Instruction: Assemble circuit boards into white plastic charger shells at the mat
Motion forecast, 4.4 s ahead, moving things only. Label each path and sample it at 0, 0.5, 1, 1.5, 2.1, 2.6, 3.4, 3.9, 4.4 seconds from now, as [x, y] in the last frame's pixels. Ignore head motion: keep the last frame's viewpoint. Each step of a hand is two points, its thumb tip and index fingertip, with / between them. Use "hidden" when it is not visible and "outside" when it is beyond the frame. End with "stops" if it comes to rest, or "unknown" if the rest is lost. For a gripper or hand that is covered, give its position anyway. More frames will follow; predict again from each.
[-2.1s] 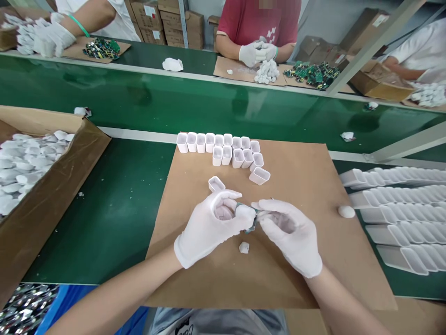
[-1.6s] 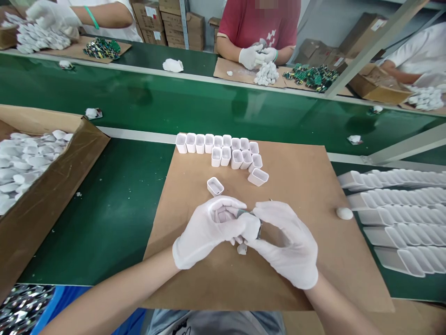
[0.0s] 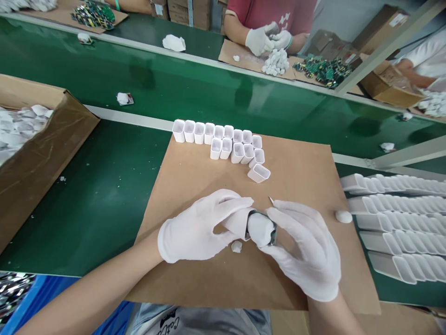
white plastic charger shell: [239, 222] [238, 223] [238, 229] [245, 287] [241, 299] [248, 302] [245, 238] stops
green circuit board with white pad: [261, 229] [256, 227] [259, 232] [269, 232] [264, 231] [264, 226] [279, 244] [264, 250] [265, 250]
left hand: [229, 227]/[255, 202] [232, 230]/[256, 204] [245, 244]/[253, 219] [237, 265]/[259, 249] [240, 283]/[252, 257] [248, 302]/[255, 275] [250, 251]/[255, 219] [241, 248]/[258, 221] [236, 242]/[253, 217]
right hand: [259, 234]/[267, 210] [258, 247]/[261, 211] [257, 244]/[263, 215] [266, 243]/[267, 211] [260, 245]/[261, 212] [261, 242]/[260, 210] [277, 260]/[286, 222] [265, 262]/[268, 227] [265, 259]/[270, 231]

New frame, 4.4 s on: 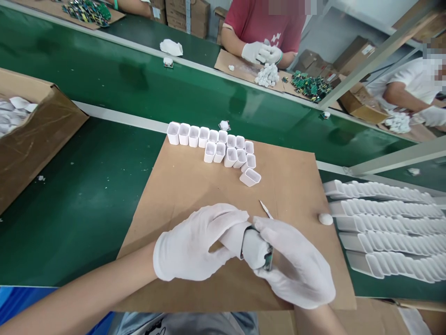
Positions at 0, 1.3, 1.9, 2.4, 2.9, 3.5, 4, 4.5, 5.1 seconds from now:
white plastic charger shell: [236, 239] [237, 239] [239, 249] [242, 263] [232, 255] [228, 244] [231, 238] stops
green circuit board with white pad: [256, 249] [242, 240] [244, 250] [243, 265] [233, 256] [230, 247] [232, 239] stops
left hand: [229, 244]/[246, 219] [240, 254]/[248, 218] [238, 260]/[252, 226] [235, 295]/[253, 270] [248, 292]/[250, 252] [236, 249]/[244, 235] [243, 244]/[248, 241] [228, 242]/[243, 231] [239, 245]/[244, 237]
right hand: [256, 259]/[262, 231] [252, 270]/[252, 249] [249, 250]/[241, 238] [246, 263]/[258, 244] [237, 255]/[236, 242] [245, 237]/[229, 238] [245, 241]/[236, 237] [244, 237]/[227, 233] [242, 242]/[235, 238]

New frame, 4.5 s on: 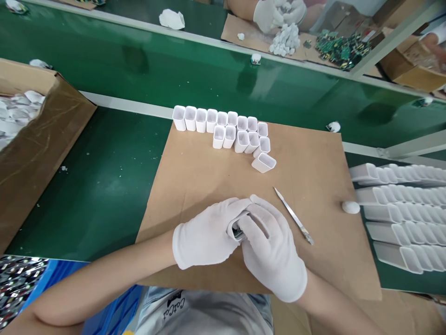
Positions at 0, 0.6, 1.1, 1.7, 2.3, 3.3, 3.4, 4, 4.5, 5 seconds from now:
white plastic charger shell: [239, 227] [241, 226] [237, 227] [237, 225] [243, 237] [260, 242] [255, 239] [241, 231] [239, 228] [259, 197]
green circuit board with white pad: [239, 229] [240, 227] [237, 229] [238, 226] [241, 236] [257, 240] [254, 237] [244, 225] [245, 223] [269, 191]
left hand: [239, 230]/[255, 219] [251, 233]/[256, 226] [240, 227]/[256, 223] [237, 225]/[249, 221] [267, 280]/[255, 242] [252, 256]/[269, 217] [248, 251]/[267, 216] [249, 239]/[258, 218] [256, 241]/[258, 229] [150, 102]/[149, 106]
right hand: [256, 225]/[238, 221] [253, 230]/[246, 227] [252, 231]/[234, 221] [251, 226]/[237, 222] [249, 238]/[264, 229] [268, 240]/[266, 227] [268, 238]/[266, 234] [253, 228]/[245, 220] [253, 225]/[235, 211] [263, 197]/[267, 177]

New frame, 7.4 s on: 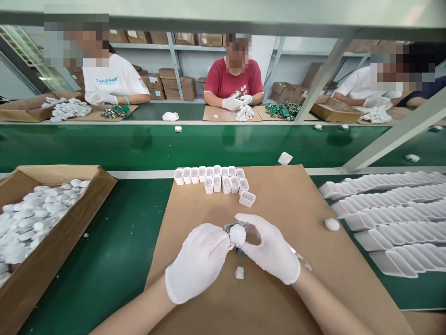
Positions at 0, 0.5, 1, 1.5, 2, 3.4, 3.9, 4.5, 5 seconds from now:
green circuit board with white pad: [237, 236] [238, 246] [241, 253] [241, 267] [233, 270] [228, 242] [229, 245] [230, 252] [230, 252]
left hand: [221, 243]/[228, 247] [224, 248]/[229, 257] [230, 263]/[228, 261] [235, 268]/[231, 237] [230, 268]/[240, 248] [218, 240]/[230, 237] [219, 245]/[229, 239] [214, 247]/[231, 247] [215, 249]/[234, 252]
right hand: [237, 238]/[237, 218] [242, 243]/[236, 229] [236, 251]/[237, 235] [241, 277]/[223, 258] [246, 263]/[224, 271] [250, 246]/[242, 246] [249, 247]/[240, 246] [231, 268]/[224, 237] [228, 264]/[223, 240]

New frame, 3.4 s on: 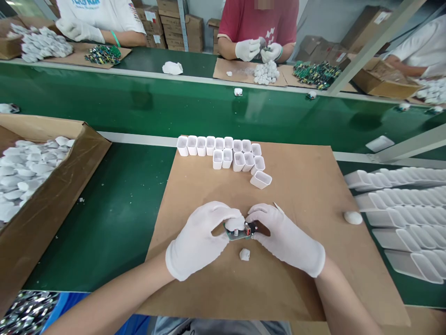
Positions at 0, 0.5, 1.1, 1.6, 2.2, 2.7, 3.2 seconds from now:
green circuit board with white pad: [238, 228] [240, 231] [242, 241] [242, 241] [247, 235] [247, 239] [248, 241]
left hand: [226, 225]/[243, 224] [227, 229]/[241, 226] [223, 233]/[246, 238] [224, 235]/[248, 242] [235, 223]/[242, 212] [248, 245]/[248, 235] [248, 230]/[247, 241]
right hand: [258, 230]/[250, 230] [257, 230]/[248, 229] [241, 257]/[234, 222] [238, 255]/[233, 227] [252, 240]/[254, 220] [252, 239]/[253, 218] [238, 259]/[251, 224]

